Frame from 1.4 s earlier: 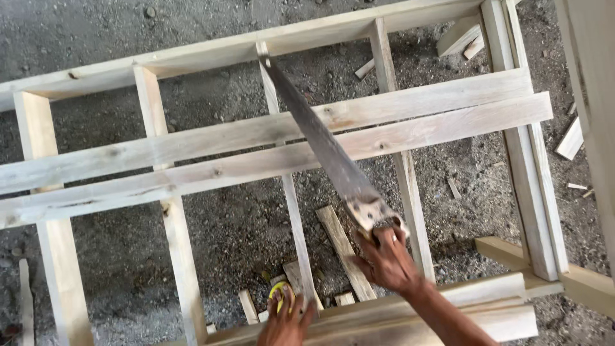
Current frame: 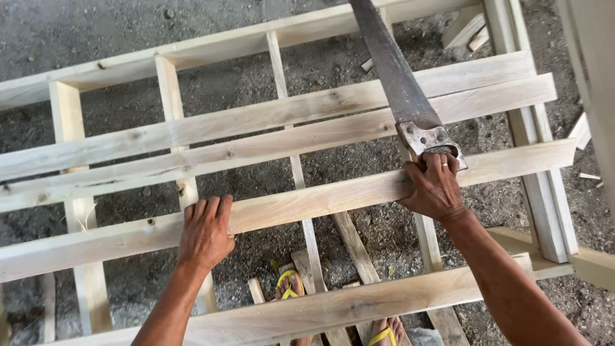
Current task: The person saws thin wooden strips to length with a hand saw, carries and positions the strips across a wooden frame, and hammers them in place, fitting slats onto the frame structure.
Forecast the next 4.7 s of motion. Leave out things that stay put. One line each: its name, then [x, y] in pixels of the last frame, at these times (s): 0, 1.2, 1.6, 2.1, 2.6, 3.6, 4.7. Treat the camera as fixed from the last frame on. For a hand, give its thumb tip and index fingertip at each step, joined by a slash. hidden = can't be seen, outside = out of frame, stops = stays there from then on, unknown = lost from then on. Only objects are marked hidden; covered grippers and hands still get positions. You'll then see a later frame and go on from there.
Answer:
hand saw: [404, 91] [446, 76] [388, 87] [377, 89] [378, 90] [361, 126] [460, 100]
tan wooden slat: [240, 215] [254, 187] [244, 186] [242, 182] [242, 171] stops
tan wooden slat: [259, 323] [259, 323] [259, 323] [259, 323] [259, 323] [239, 245] [251, 211]
left hand: [223, 233]/[229, 196] [261, 201]/[270, 164] [233, 206]/[233, 170] [237, 199]/[235, 163] [261, 193]/[241, 157] [330, 238]/[333, 197] [288, 208]/[297, 169]
right hand: [399, 194]/[404, 164] [424, 151]/[427, 138] [381, 176]/[390, 144] [379, 169]/[384, 150] [385, 156]/[378, 145] [388, 238]/[388, 191] [430, 186]/[443, 148]

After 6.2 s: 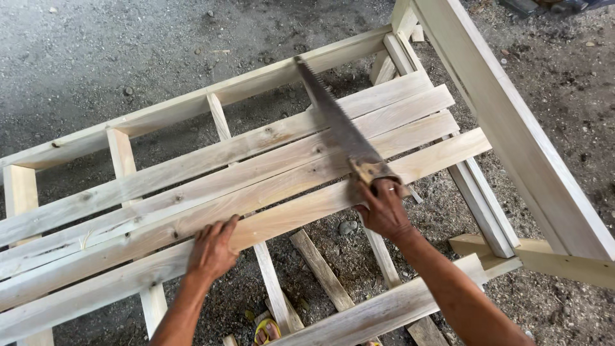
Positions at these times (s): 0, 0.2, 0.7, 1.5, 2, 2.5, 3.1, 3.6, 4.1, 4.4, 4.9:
hand saw: [346, 135] [322, 148] [314, 148] [315, 167] [311, 224] [290, 244] [343, 151] [379, 149] [424, 133] [427, 132] [363, 150]
tan wooden slat: [216, 244] [205, 246] [192, 253] stops
greyish wooden slat: [312, 338] [312, 338] [312, 338] [312, 338] outside [260, 342] [212, 300] [206, 304] [221, 273] [214, 292] [207, 289]
left hand: [238, 251]/[240, 207] [234, 258]/[223, 214] [231, 259]/[216, 224] [274, 293]/[246, 256] outside/[268, 329] outside/[261, 316] [225, 303]/[228, 260] [255, 292]/[262, 242] [286, 258]/[301, 215] [290, 267]/[303, 228] [251, 285]/[243, 246]
right hand: [354, 205]/[351, 175] [333, 213]/[331, 186] [332, 214]/[329, 194] [343, 227]/[329, 213] [342, 314]/[343, 279] [338, 325]/[334, 278] [371, 242]/[369, 203] [387, 231]/[386, 190] [415, 216]/[419, 170] [418, 210]/[417, 174] [385, 233]/[370, 195]

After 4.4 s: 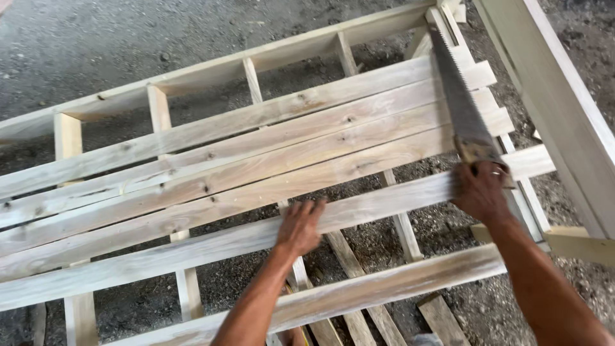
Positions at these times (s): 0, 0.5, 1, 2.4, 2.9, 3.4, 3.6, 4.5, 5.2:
hand saw: [463, 108] [394, 123] [387, 124] [393, 132] [409, 126] [405, 123] [405, 121] [395, 81] [384, 94]
pale wooden slat: [211, 128] [211, 128] [211, 128] [211, 128] [211, 128] [211, 128] [211, 128] [209, 88] [203, 93]
pale cracked wooden slat: [215, 154] [215, 154] [215, 154] [215, 154] [215, 154] [215, 154] [215, 154] [208, 112] [204, 116]
tan wooden slat: [220, 179] [220, 179] [220, 179] [220, 179] [220, 179] [220, 179] [220, 179] [209, 134] [206, 138]
tan wooden slat: [225, 204] [225, 204] [225, 204] [225, 204] [225, 204] [225, 204] [225, 204] [212, 156] [209, 161]
greyish wooden slat: [240, 240] [239, 230] [230, 221] [226, 232] [222, 222] [218, 229] [219, 228] [216, 177] [213, 184]
left hand: [312, 229]/[327, 193] [272, 243]/[268, 205] [255, 244]/[244, 212] [266, 251]/[262, 216] [260, 246]/[241, 208] [202, 267]/[201, 221] [195, 262]/[202, 220] [193, 210]/[199, 167] [286, 263]/[275, 240]
right hand: [444, 187]/[448, 150] [408, 208]/[397, 169] [404, 195]/[395, 174] [412, 209]/[402, 183] [419, 197]/[403, 173] [418, 202]/[398, 173] [417, 200]/[399, 172] [401, 149]/[382, 124] [378, 161]/[369, 152]

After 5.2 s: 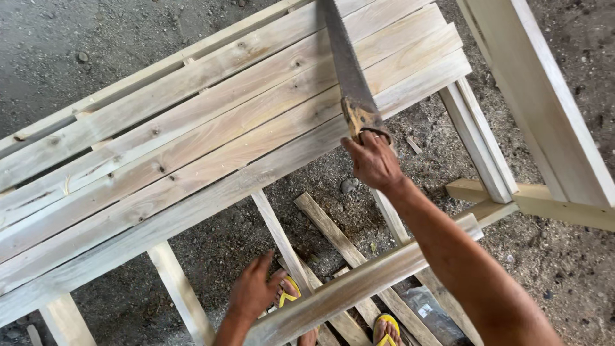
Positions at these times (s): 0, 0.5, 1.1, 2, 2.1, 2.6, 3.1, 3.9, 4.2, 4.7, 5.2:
hand saw: [351, 77] [357, 138] [348, 170] [384, 104] [392, 95] [378, 94] [359, 101] [356, 110] [335, 114] [322, 121] [323, 135]
brown-streaked wooden slat: [283, 323] [268, 333] [257, 309] [259, 249] [260, 243] [243, 235] [234, 236] [227, 243] [219, 242] [201, 235] [211, 231]
left hand: [284, 269]/[267, 247] [354, 310]/[330, 258] [316, 287]/[319, 249] [282, 251]/[275, 216] [290, 240]/[286, 204] [270, 237]/[263, 203] [259, 249]/[249, 210] [260, 252]/[249, 211] [241, 256]/[229, 217] [223, 252]/[206, 227] [300, 222]/[282, 197]
right hand: [355, 150]/[344, 142] [361, 244]/[364, 206] [377, 278]/[369, 235] [395, 179]/[377, 155] [396, 169]/[381, 149] [379, 171]/[359, 152] [361, 183]/[351, 157] [354, 191]/[343, 165] [332, 193]/[324, 168] [321, 194]/[316, 171] [328, 197]/[318, 179]

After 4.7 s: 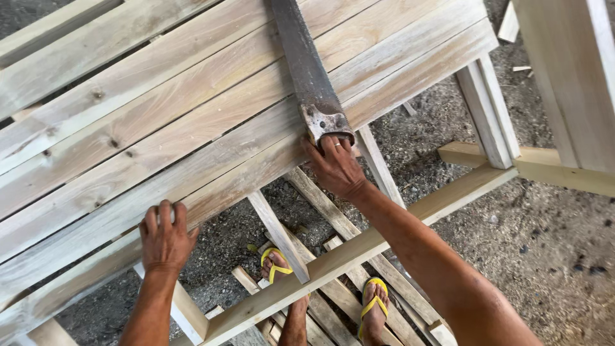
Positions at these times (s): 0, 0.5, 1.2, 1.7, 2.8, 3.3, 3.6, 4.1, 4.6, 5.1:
hand saw: [309, 77] [314, 94] [453, 239] [570, 303] hidden hidden hidden hidden hidden hidden
brown-streaked wooden slat: [173, 217] [185, 212] stops
left hand: [202, 231]/[179, 206] [287, 197]/[265, 170] [403, 272]/[385, 250] [478, 313]/[465, 289] outside unknown
right hand: [310, 163]/[304, 138] [320, 168]/[308, 149] [473, 300]/[486, 285] outside/[595, 343] unknown

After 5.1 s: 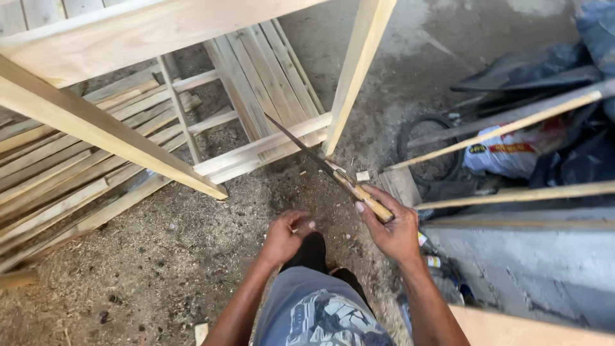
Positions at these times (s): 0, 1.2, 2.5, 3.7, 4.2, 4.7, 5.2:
hand saw: [329, 171] [376, 118] outside outside outside outside outside
left hand: [313, 223]/[311, 212] [378, 145]/[373, 142] outside outside outside outside outside
right hand: [361, 204]/[367, 184] [412, 127]/[407, 116] outside outside outside outside outside

